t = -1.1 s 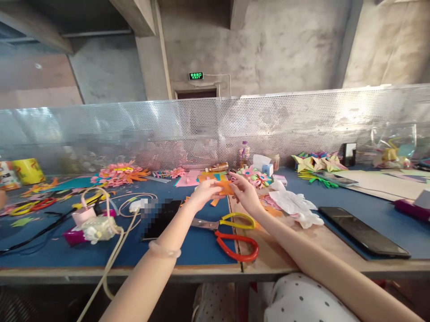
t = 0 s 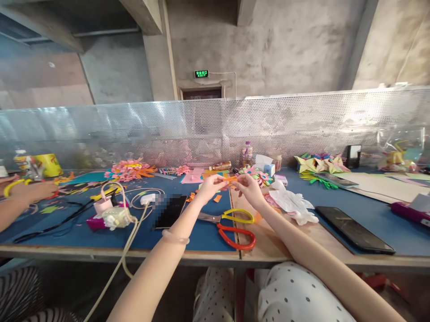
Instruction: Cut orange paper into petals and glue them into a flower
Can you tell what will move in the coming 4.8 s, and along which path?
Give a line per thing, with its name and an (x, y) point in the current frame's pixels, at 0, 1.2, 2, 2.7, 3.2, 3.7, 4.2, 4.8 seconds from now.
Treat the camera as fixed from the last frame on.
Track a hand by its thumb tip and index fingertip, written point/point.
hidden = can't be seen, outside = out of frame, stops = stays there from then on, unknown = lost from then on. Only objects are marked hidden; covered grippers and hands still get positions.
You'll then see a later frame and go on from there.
left hand: (229, 182)/(227, 182) (229, 184)/(228, 183) (229, 184)/(227, 184) (230, 186)/(229, 185) (228, 186)/(228, 185) (229, 188)/(229, 188) (232, 190)/(232, 190) (229, 187)/(226, 185)
right hand: (234, 181)/(235, 180) (233, 185)/(231, 186) (232, 188)/(232, 191) (233, 187)/(237, 194) (232, 188)/(233, 192) (229, 193)/(231, 195) (228, 194)/(229, 195) (234, 188)/(233, 187)

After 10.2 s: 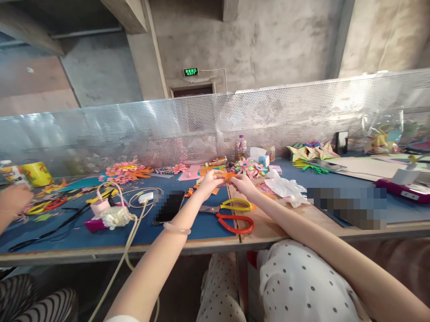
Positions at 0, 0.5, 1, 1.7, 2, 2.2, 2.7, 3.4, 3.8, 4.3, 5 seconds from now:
right hand: (230, 180)/(232, 184) (229, 177)/(230, 179) (230, 176)/(228, 179) (230, 174)/(229, 176) (229, 176)/(229, 179) (230, 177)/(228, 180) (232, 174)/(235, 173) (229, 175)/(229, 175) (230, 176)/(229, 176) stops

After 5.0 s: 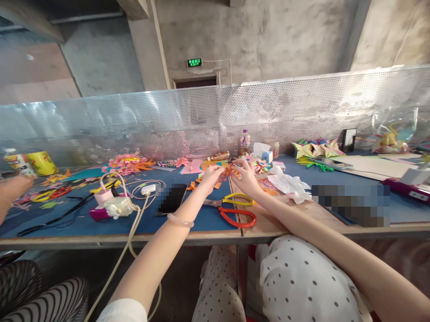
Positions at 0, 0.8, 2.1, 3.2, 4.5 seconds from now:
left hand: (227, 167)/(228, 169) (227, 169)/(227, 169) (233, 180)/(231, 174) (225, 171)/(225, 170) (227, 169)/(227, 170)

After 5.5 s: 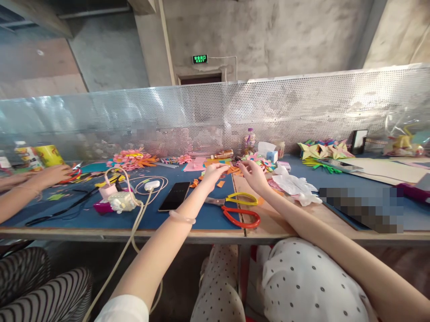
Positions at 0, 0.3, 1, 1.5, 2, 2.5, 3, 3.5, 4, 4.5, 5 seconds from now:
right hand: (240, 165)/(238, 166) (235, 168)/(235, 174) stops

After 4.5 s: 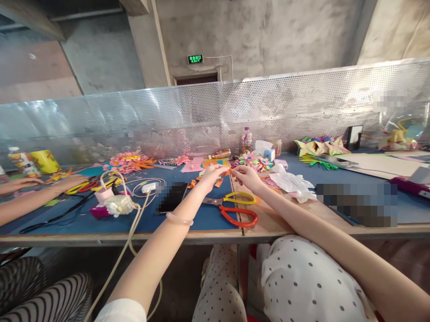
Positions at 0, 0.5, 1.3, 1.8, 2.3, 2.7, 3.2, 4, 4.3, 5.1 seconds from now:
right hand: (231, 170)/(233, 175) (231, 169)/(234, 176) (231, 171)/(232, 174) (234, 171)/(233, 164) (232, 173)/(230, 172) (233, 171)/(230, 172) (233, 169)/(233, 169) (232, 169)/(233, 165) (232, 171)/(232, 172) (233, 172)/(234, 175)

